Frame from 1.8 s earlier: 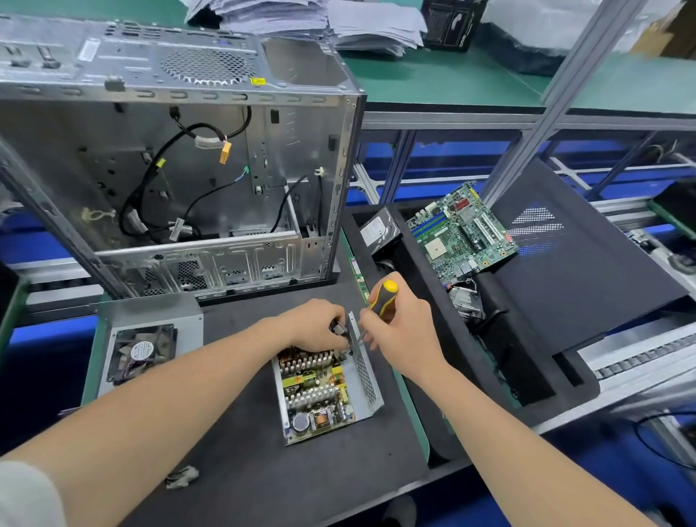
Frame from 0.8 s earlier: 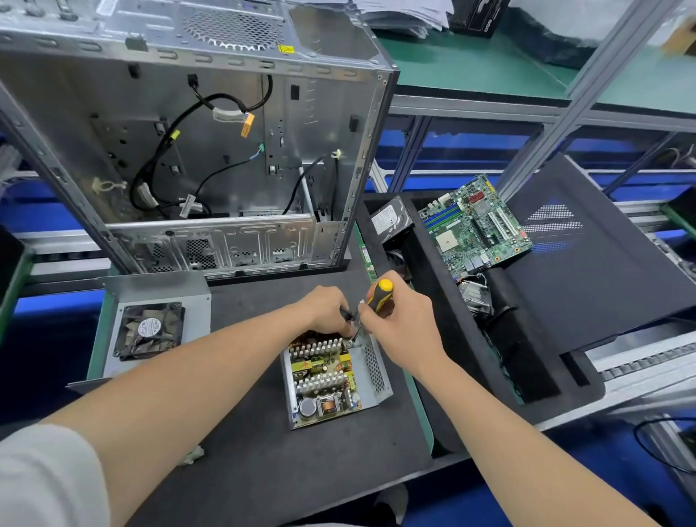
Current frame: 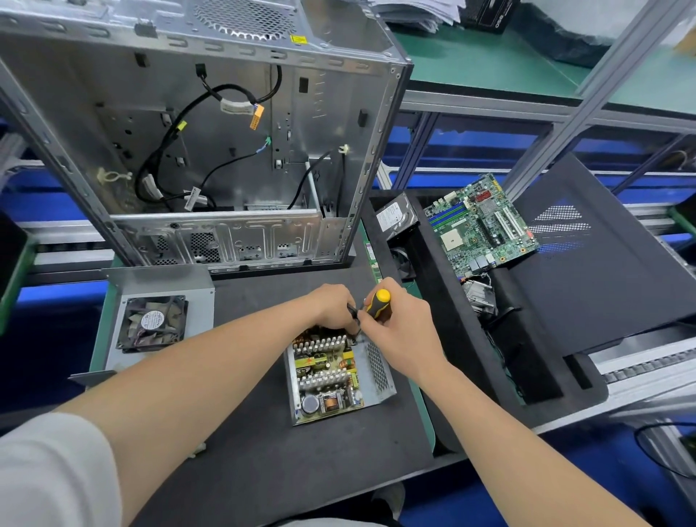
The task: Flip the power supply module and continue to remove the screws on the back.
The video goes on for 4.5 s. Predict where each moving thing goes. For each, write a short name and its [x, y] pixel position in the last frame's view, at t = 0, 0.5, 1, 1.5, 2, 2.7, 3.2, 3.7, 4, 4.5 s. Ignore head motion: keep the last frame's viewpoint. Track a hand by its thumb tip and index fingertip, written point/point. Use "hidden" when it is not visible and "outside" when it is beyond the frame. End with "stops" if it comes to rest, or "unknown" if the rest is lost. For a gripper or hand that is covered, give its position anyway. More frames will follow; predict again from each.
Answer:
yellow and black screwdriver: [376, 309] [374, 309] [371, 306] [359, 322] hidden hidden hidden [361, 329] stops
right hand: [360, 314]/[373, 310] [360, 315]/[372, 310] [357, 322]/[368, 304] [356, 311]/[361, 304] [372, 323]/[353, 314] [361, 303]/[367, 295] [370, 308]/[360, 295] [384, 318]/[363, 316] [359, 299]/[373, 303] [364, 310]/[359, 302]

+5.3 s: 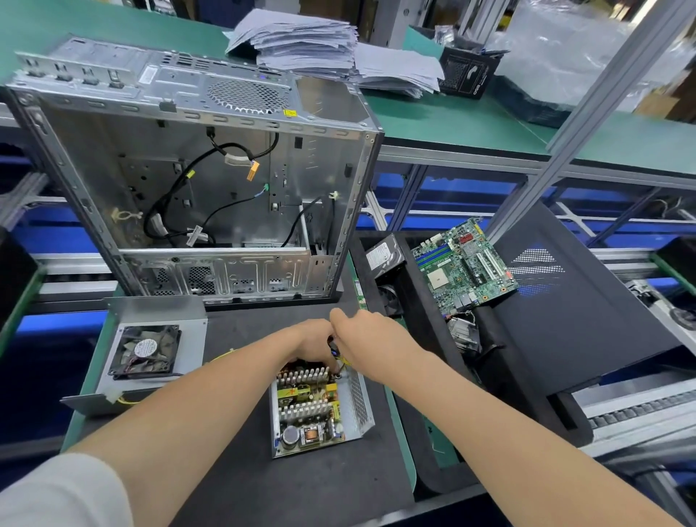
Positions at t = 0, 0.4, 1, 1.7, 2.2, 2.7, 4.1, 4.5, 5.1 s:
left hand: [336, 370]/[336, 353] [336, 367]/[334, 354] [330, 356]/[330, 342] [327, 356]/[331, 340] [329, 359]/[331, 339] [334, 365]/[329, 348] [331, 362]/[319, 347] [335, 368]/[324, 347] [337, 369]/[323, 346]
right hand: [344, 331]/[345, 325] [354, 352]/[343, 346] [332, 333]/[356, 330] [338, 340]/[338, 330] [347, 352]/[339, 350] [338, 326]/[355, 333] [338, 338]/[349, 338] [342, 347]/[335, 335] [346, 320]/[355, 319]

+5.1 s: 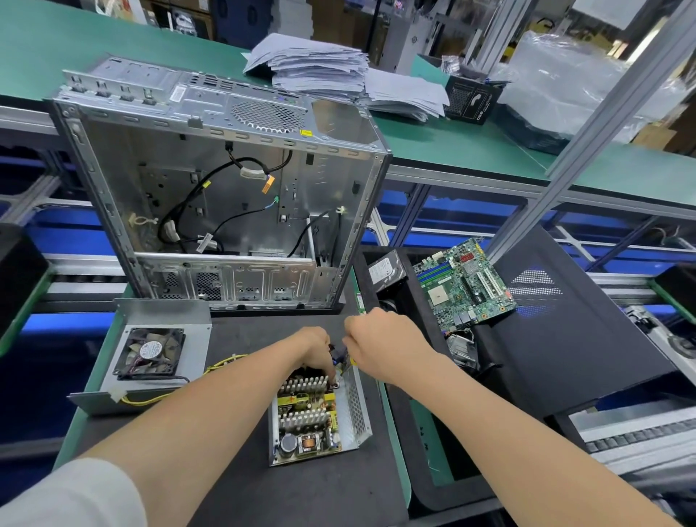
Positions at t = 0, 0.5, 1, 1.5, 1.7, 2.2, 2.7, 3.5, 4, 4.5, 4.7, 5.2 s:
yellow and black screwdriver: [351, 360] [372, 353] [396, 336] [417, 348] [426, 355] [425, 363] [403, 348] [369, 329] [375, 330] [340, 315] [338, 313] [342, 319]
metal power supply module: [316, 411] [316, 410] [316, 410] [316, 410] [319, 411] [321, 410] [328, 400] [305, 395] [311, 396] [288, 381] [290, 382] [281, 378]
left hand: [337, 379]/[323, 356] [340, 377]/[323, 359] [339, 380]/[334, 362] [324, 334]/[340, 340] [347, 337]/[341, 352] [352, 357]/[340, 336] [342, 345]/[336, 319] [253, 362]/[248, 359] [267, 326]/[281, 329] [268, 350]/[270, 356] [289, 310]/[299, 325] [292, 335]/[306, 335]
right hand: [348, 331]/[357, 330] [366, 324]/[380, 332] [400, 311]/[407, 326] [404, 349]/[397, 350] [408, 366]/[402, 358] [394, 372]/[394, 369] [355, 342]/[351, 344] [336, 337]/[339, 345] [340, 340]/[350, 346] [305, 321]/[313, 334] [298, 322]/[312, 329] [312, 320]/[314, 332]

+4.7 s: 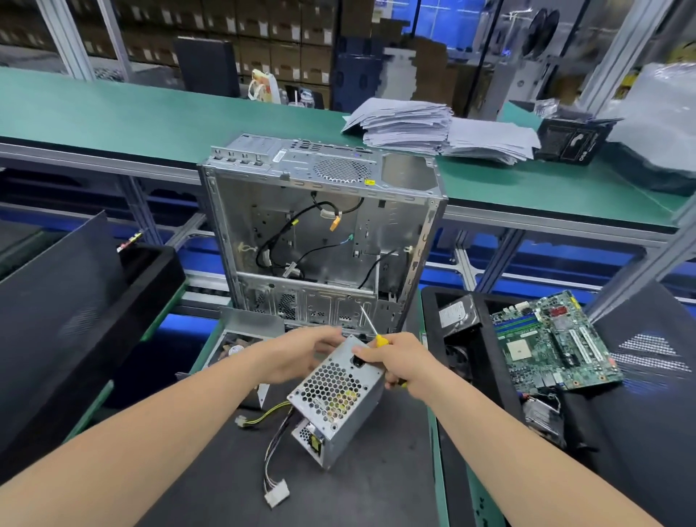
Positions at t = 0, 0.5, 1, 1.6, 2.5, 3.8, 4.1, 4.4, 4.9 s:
yellow and black screwdriver: [383, 342] [386, 349] [437, 417] [430, 449] stops
small screw: hidden hidden hidden hidden hidden hidden [466, 394] [463, 371] [435, 343]
left hand: [345, 335]/[354, 351] [346, 360]/[359, 362] [392, 317]/[390, 325] [442, 376]/[450, 381] [426, 399]/[437, 400] [429, 401]/[438, 402] [458, 399]/[459, 393] [464, 376]/[461, 370] [429, 347]/[431, 346]
right hand: [352, 348]/[365, 357] [365, 348]/[366, 361] [424, 395]/[428, 403] [426, 419]/[441, 420] [471, 439]/[472, 433] [471, 424]/[467, 413] [471, 396]/[470, 385] [463, 370]/[473, 361] [434, 344]/[425, 347]

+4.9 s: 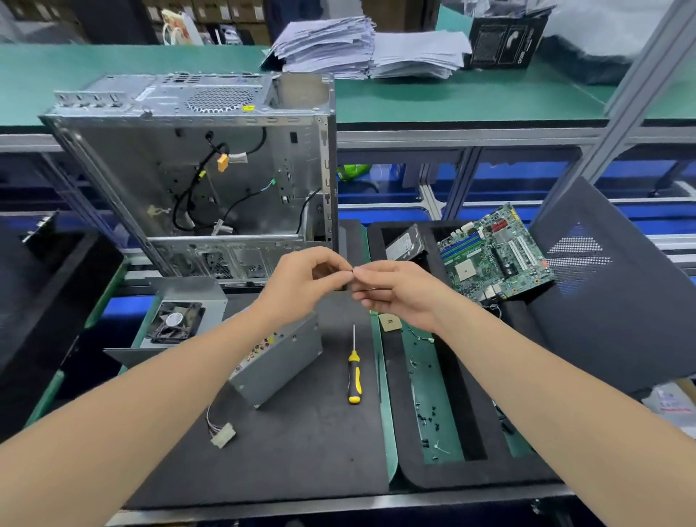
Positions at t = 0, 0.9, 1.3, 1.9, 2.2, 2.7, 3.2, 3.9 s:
yellow and black screwdriver: [355, 367] [351, 331] [334, 287] [336, 285] [333, 282] [326, 270] [331, 255] [328, 254]
metal power supply module: [276, 355] [276, 355] [276, 355] [276, 355] [276, 355] [276, 355] [276, 355] [261, 343]
small screw: [353, 272] [312, 267] [295, 265] [295, 267] [293, 267] [292, 265] [291, 268] [284, 281]
left hand: [347, 277]/[348, 275] [288, 267]/[291, 271] [287, 267]/[290, 268] [287, 267]/[289, 269] [286, 267]/[287, 271] [282, 263]/[285, 270] [277, 264]/[290, 267] [292, 292]/[301, 305]
right hand: [351, 273]/[347, 278] [350, 342]/[358, 348] [343, 289]/[337, 295] [341, 285]/[336, 289] [339, 286]/[334, 275] [336, 269]/[342, 269] [348, 245]/[359, 240] [347, 242]/[355, 233]

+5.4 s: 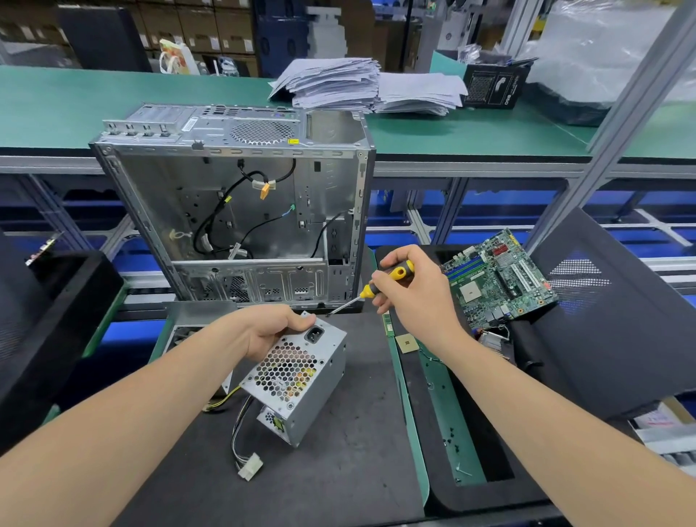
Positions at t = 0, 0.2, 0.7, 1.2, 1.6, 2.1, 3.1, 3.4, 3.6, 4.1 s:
yellow and black screwdriver: [373, 288] [362, 290] [348, 291] [324, 285] [327, 283] [322, 283] [325, 287] [328, 286] stops
right hand: [379, 275]/[385, 269] [367, 277]/[371, 268] [348, 277]/[349, 266] [320, 280]/[313, 270] [300, 266]/[342, 271] [324, 278]/[309, 278] [303, 279]/[323, 271] [310, 266]/[319, 268] [333, 282]/[325, 288] [301, 254]/[349, 263]

